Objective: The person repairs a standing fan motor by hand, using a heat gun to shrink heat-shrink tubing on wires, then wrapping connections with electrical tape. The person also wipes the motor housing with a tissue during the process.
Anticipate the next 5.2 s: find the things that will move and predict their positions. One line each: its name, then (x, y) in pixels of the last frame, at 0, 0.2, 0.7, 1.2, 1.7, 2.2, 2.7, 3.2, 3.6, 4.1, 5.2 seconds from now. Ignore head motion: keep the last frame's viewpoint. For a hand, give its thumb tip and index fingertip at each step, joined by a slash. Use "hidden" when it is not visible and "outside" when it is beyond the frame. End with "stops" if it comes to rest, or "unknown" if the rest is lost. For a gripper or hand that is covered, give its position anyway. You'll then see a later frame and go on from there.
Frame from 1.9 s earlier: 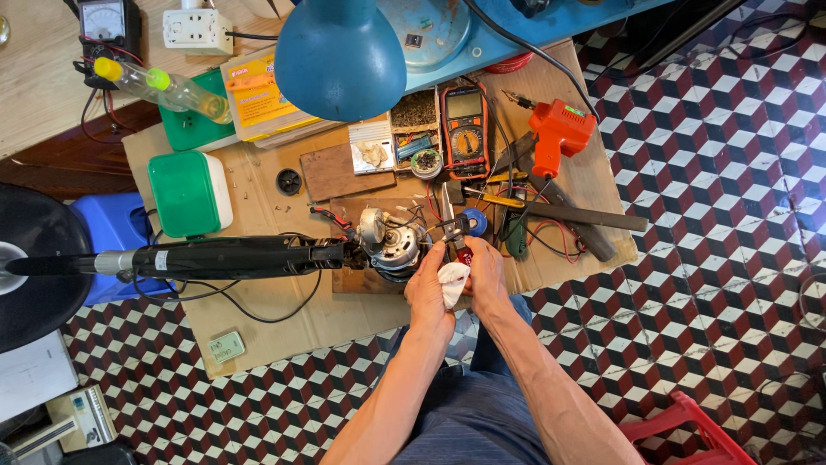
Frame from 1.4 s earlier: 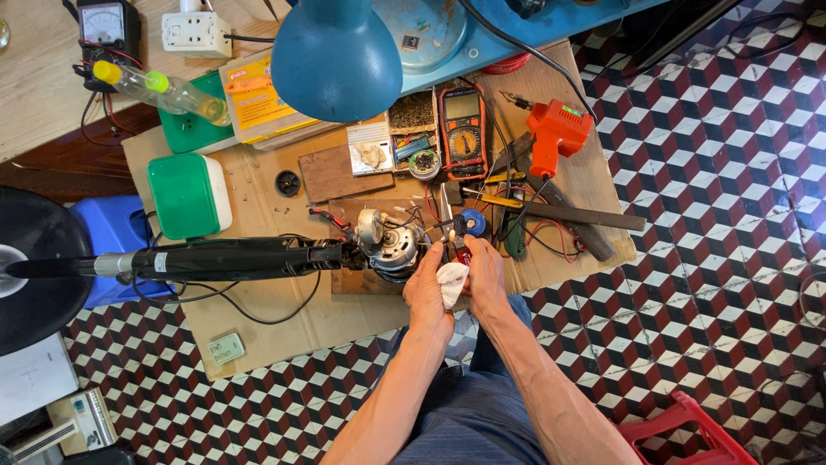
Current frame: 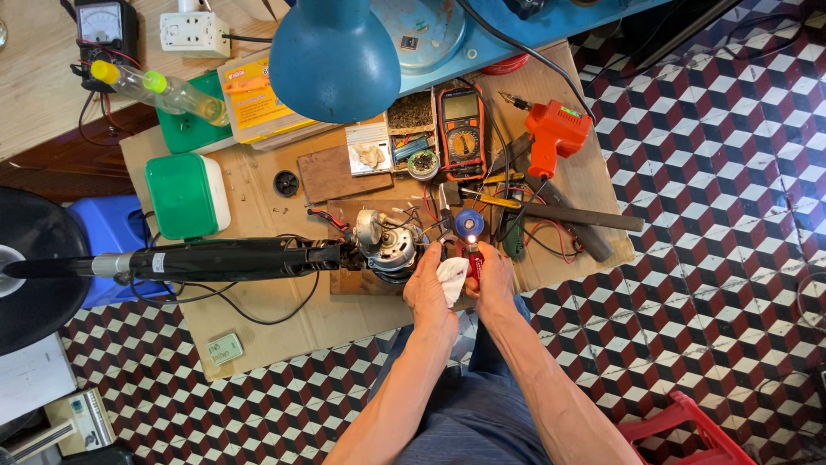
red lighter: (474, 261) (465, 258) (454, 260) (452, 260) (480, 267) (476, 247) (502, 246) (493, 276) (491, 271) (498, 271) (481, 266)
crumpled white tissue: (452, 278) (452, 289) (410, 318) (407, 328) (421, 343) (436, 324) (455, 290) (464, 287) (462, 277) (452, 282) (453, 274)
thin motor wires with black heat-shrink tubing: (439, 227) (437, 228) (437, 228) (437, 228) (437, 228) (447, 221) (456, 227) (454, 235) (447, 236) (448, 236) (449, 229)
left hand: (435, 247)/(443, 244) (437, 258)/(445, 252) (398, 285)/(409, 286) (399, 294)/(413, 287) (416, 298)/(429, 291) (431, 282)/(441, 272) (450, 260)/(454, 249) (459, 251)/(469, 247) (456, 245)/(472, 246) (440, 251)/(459, 253) (438, 243)/(454, 247)
right hand: (482, 242)/(468, 254) (471, 242)/(464, 252) (461, 239)/(456, 250) (461, 240)/(452, 246) (490, 236)/(475, 245) (468, 215)/(469, 221) (496, 225)/(496, 232) (492, 242)/(494, 251) (485, 245)/(485, 251) (493, 242)/(497, 245) (470, 236)/(469, 235)

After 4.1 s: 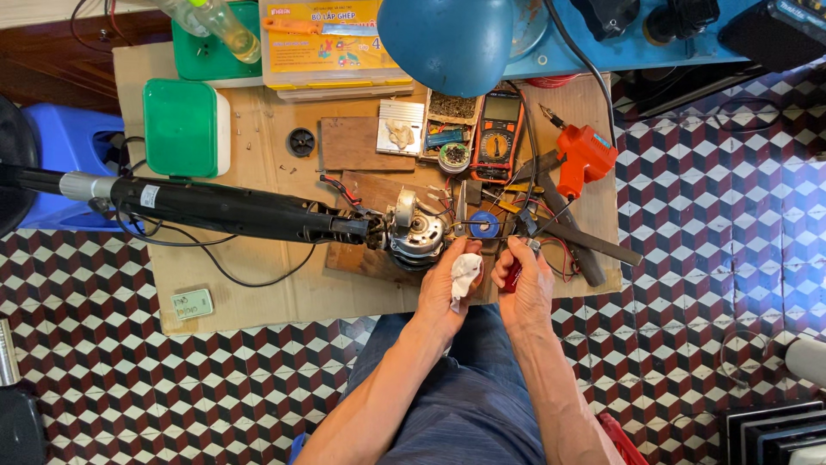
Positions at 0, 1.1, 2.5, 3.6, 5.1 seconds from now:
red lighter: (515, 270) (497, 262) (503, 257) (506, 251) (475, 252)
crumpled white tissue: (465, 274) (468, 266) (471, 266) (472, 266) (420, 333)
thin motor wires with black heat-shrink tubing: (469, 227) (471, 221) (477, 219) (474, 222) (452, 227)
left hand: (459, 241)/(475, 246) (458, 233)/(472, 240) (462, 234)/(479, 240) (464, 236)/(484, 239) (413, 302)/(422, 297)
right hand: (515, 241)/(518, 245) (493, 231)/(489, 230) (500, 225)/(492, 230) (501, 222)/(493, 229) (483, 234)/(474, 246)

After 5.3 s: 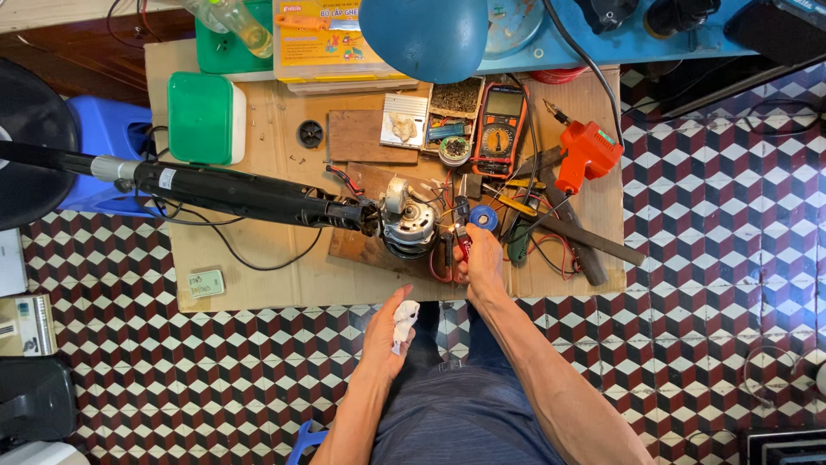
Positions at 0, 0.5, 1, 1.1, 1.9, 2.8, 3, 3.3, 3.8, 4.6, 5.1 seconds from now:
red lighter: (463, 243) (467, 243) (488, 255) (502, 271) (631, 248) (494, 210) (496, 212) (494, 214) (484, 205) (501, 224) (489, 222)
crumpled white tissue: (404, 322) (406, 321) (413, 318) (421, 312) (487, 237) (523, 275) (517, 273) (513, 273) (511, 270) (501, 281) (499, 279)
thin motor wires with black heat-shrink tubing: (445, 221) (445, 221) (445, 221) (445, 221) (446, 217) (475, 235) (473, 234) (469, 233) (465, 232) (456, 246) (455, 247)
left hand: (398, 290)/(410, 287) (398, 290)/(410, 287) (409, 282)/(422, 288) (421, 280)/(431, 288) (476, 211)/(467, 210) (502, 250)/(503, 242) (496, 250)/(497, 241) (491, 250)/(492, 243) (490, 249)/(492, 242) (478, 258)/(473, 263) (477, 258)/(472, 261)
right hand: (472, 225)/(466, 237) (476, 224)/(459, 232) (499, 235)/(485, 248) (508, 245)/(497, 254) (624, 251)/(613, 248) (475, 221)/(481, 218) (479, 223)/(486, 221) (479, 229)/(486, 226) (468, 217)/(474, 220) (479, 209)/(474, 216) (472, 210)/(477, 223)

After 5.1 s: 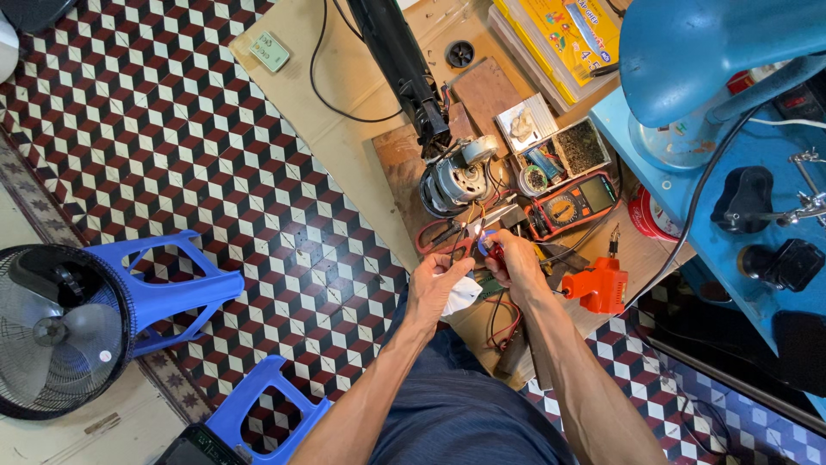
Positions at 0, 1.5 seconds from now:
right hand: (497, 234)/(488, 248) (501, 221)/(497, 232)

